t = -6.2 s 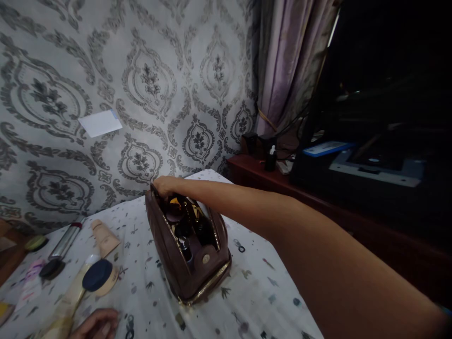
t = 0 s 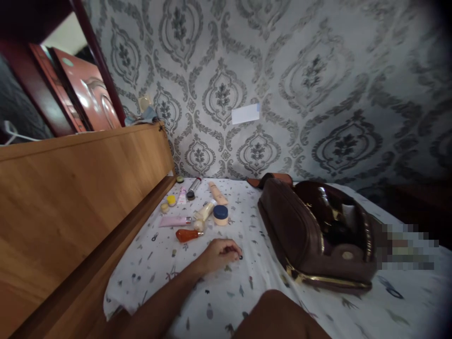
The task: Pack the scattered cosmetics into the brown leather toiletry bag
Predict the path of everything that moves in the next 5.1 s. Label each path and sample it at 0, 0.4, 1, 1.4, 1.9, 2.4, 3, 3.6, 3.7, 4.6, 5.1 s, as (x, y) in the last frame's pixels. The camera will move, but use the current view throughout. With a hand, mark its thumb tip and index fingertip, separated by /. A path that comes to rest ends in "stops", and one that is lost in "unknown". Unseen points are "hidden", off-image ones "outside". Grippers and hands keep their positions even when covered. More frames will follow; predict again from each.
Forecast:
cream jar with navy lid: (221, 216) (221, 216) (224, 215) (226, 218) (229, 220) (227, 219) (232, 227) stops
left hand: (238, 257)/(243, 257) (231, 242)/(232, 243) (227, 217)/(223, 205) (232, 221)/(224, 207) (237, 225)/(226, 208) (236, 224)/(225, 208) (231, 225)/(231, 215) (227, 224)/(230, 216) (227, 224)/(230, 216) (230, 230)/(228, 215) (229, 228)/(229, 218)

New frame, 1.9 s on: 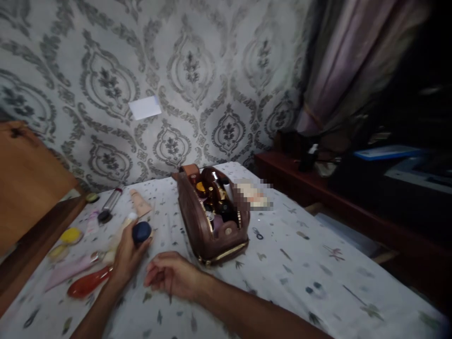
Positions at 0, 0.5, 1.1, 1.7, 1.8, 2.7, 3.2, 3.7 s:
cream jar with navy lid: (142, 234) (138, 234) (139, 245) (137, 249) (137, 249) (137, 250) (138, 248) (142, 251)
left hand: (150, 236)/(139, 220) (146, 237)/(135, 222) (132, 247)/(138, 230) (129, 247)/(139, 231) (128, 247)/(138, 231) (129, 255)/(132, 233) (129, 252)/(134, 235) (135, 255)/(138, 237)
right hand: (154, 261)/(149, 270) (149, 256)/(154, 244) (146, 242)/(144, 245) (144, 247)/(147, 248) (144, 248)/(148, 248) (138, 261)/(146, 243) (138, 263)/(148, 241) (138, 265)/(145, 244)

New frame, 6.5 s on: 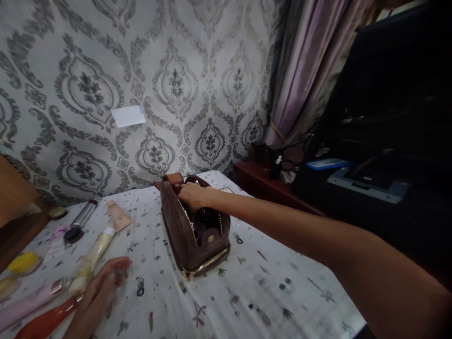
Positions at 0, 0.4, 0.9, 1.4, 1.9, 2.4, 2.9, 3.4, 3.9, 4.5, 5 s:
peach cosmetic tube: (119, 216) (119, 216) (119, 216) (119, 216) (119, 216) (119, 216) (119, 216) (119, 216) (113, 212) (112, 225) (119, 227)
left hand: (115, 268)/(124, 261) (115, 269)/(125, 261) (118, 269)/(126, 261) (118, 269)/(127, 262) (118, 271)/(127, 262) (109, 250)/(122, 245) (99, 245)/(96, 237) (95, 245)/(87, 234) (122, 227)/(127, 222) (121, 244)/(126, 238) (134, 214)/(131, 211)
right hand: (191, 211)/(184, 205) (191, 208)/(186, 204) (192, 209)/(186, 203) (182, 199)/(179, 201) (122, 280)/(109, 271) outside outside outside (98, 338)/outside (99, 338)/outside (101, 337)/outside

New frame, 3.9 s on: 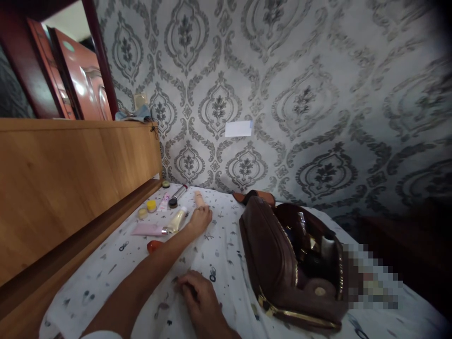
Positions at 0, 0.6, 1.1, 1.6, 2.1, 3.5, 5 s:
peach cosmetic tube: (200, 201) (200, 211) stops
left hand: (206, 217)/(209, 215) (203, 230)/(207, 228) (215, 212)/(213, 207) (176, 201)/(174, 196) (175, 206)/(175, 202) (152, 233)/(158, 229) (181, 232)/(176, 230)

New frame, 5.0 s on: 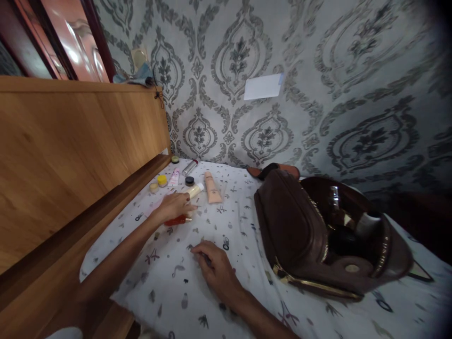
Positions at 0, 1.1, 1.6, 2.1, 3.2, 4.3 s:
orange bottle with silver cap: (177, 220) (175, 218) (185, 223) (196, 231) (203, 233) (220, 225)
left hand: (193, 206)/(188, 204) (172, 220)/(172, 218) (184, 230)/(188, 221) (195, 240)/(200, 225) (199, 241)/(200, 222) (212, 222)/(211, 215)
right hand: (199, 255)/(191, 256) (200, 255)/(190, 255) (204, 241)/(204, 227) (211, 231)/(208, 228) (215, 231)/(209, 225) (232, 217)/(228, 217)

